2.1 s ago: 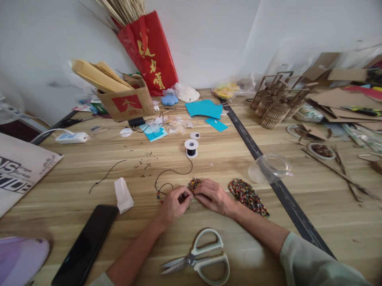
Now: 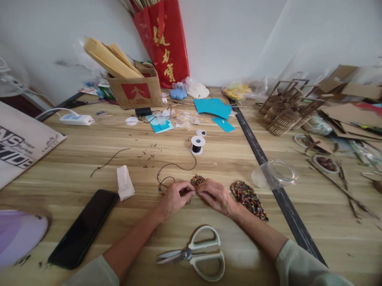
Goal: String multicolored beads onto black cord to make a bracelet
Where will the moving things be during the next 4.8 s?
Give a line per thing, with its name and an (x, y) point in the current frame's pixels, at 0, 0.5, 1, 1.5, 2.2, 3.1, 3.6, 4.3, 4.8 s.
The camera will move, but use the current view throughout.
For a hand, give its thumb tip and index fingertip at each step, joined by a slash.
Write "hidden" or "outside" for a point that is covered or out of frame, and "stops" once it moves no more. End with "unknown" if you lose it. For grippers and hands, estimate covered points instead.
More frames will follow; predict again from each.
black cord strung with multicolored beads: (161, 191) (186, 199) (161, 192) (173, 199) (184, 198) (162, 190) stops
left hand: (194, 193)/(194, 196) (192, 185)/(195, 191) (195, 195)/(197, 194) (171, 172)/(174, 180) (191, 188)/(194, 185) (193, 191)/(195, 193) stops
right hand: (200, 194)/(197, 195) (203, 195)/(198, 194) (201, 195)/(196, 195) (203, 194)/(199, 195) (203, 194)/(199, 194) (210, 180)/(207, 182) (212, 188)/(209, 190) (211, 189)/(207, 193) (205, 190)/(202, 193)

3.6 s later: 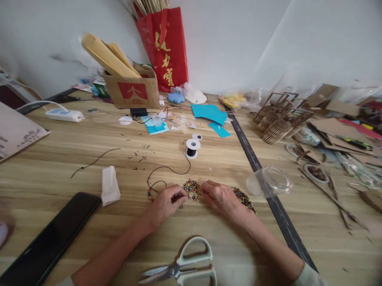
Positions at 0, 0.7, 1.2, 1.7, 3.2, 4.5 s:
right hand: (206, 194)/(202, 196) (204, 196)/(200, 200) (198, 196)/(195, 199) (196, 199)/(192, 200) (193, 200)/(191, 201) (192, 201)/(189, 201)

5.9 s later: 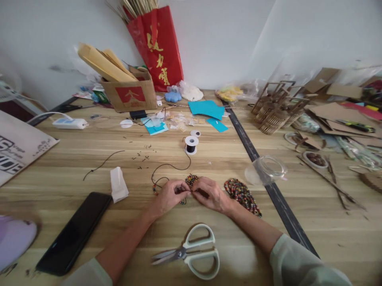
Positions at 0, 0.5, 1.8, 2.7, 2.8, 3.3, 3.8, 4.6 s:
black cord strung with multicolored beads: (155, 191) (156, 190) (156, 189) (156, 190) (156, 190) (178, 199) stops
left hand: (191, 193)/(189, 194) (190, 193)/(189, 195) (191, 191)/(192, 190) (189, 190)/(188, 194) (189, 190)/(188, 193) (186, 185)/(185, 189) (187, 186)/(186, 190) (188, 188)/(187, 191)
right hand: (194, 192)/(193, 193) (194, 193)/(192, 195) (196, 193)/(192, 193) (198, 183)/(205, 190) (196, 188)/(202, 187) (201, 192)/(200, 192) (197, 188)/(195, 190) (193, 190)/(190, 191)

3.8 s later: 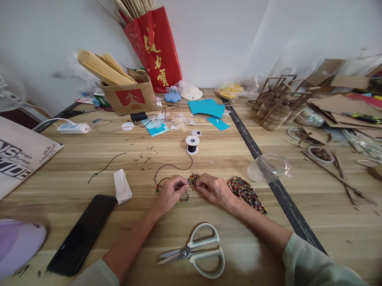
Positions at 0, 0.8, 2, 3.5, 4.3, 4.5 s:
black cord strung with multicolored beads: (181, 199) (182, 200) (183, 201) (158, 192) stops

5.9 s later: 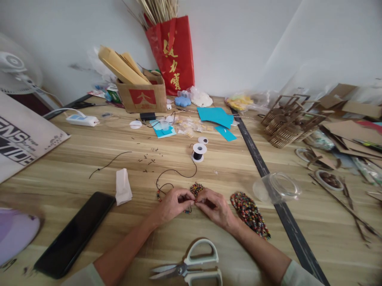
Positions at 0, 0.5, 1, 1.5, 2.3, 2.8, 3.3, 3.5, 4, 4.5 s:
black cord strung with multicolored beads: (159, 196) (184, 211) (184, 211) (183, 210) (181, 209) (177, 208) (177, 207) (177, 207) (182, 206) (159, 197)
left hand: (193, 203)/(194, 203) (192, 198)/(196, 199) (196, 204)/(194, 205) (192, 197)/(191, 200) (193, 196)/(189, 198) (190, 191)/(186, 195) (190, 192)/(187, 195) (191, 193)/(187, 196) (193, 197)/(190, 200) (193, 201)/(192, 203)
right hand: (197, 204)/(197, 205) (200, 202)/(196, 203) (202, 198)/(199, 199) (204, 191)/(203, 200) (202, 201)/(200, 201) (202, 201)/(199, 200) (201, 201)/(197, 200) (200, 200)/(197, 200) (200, 198)/(199, 199) (199, 201)/(199, 203)

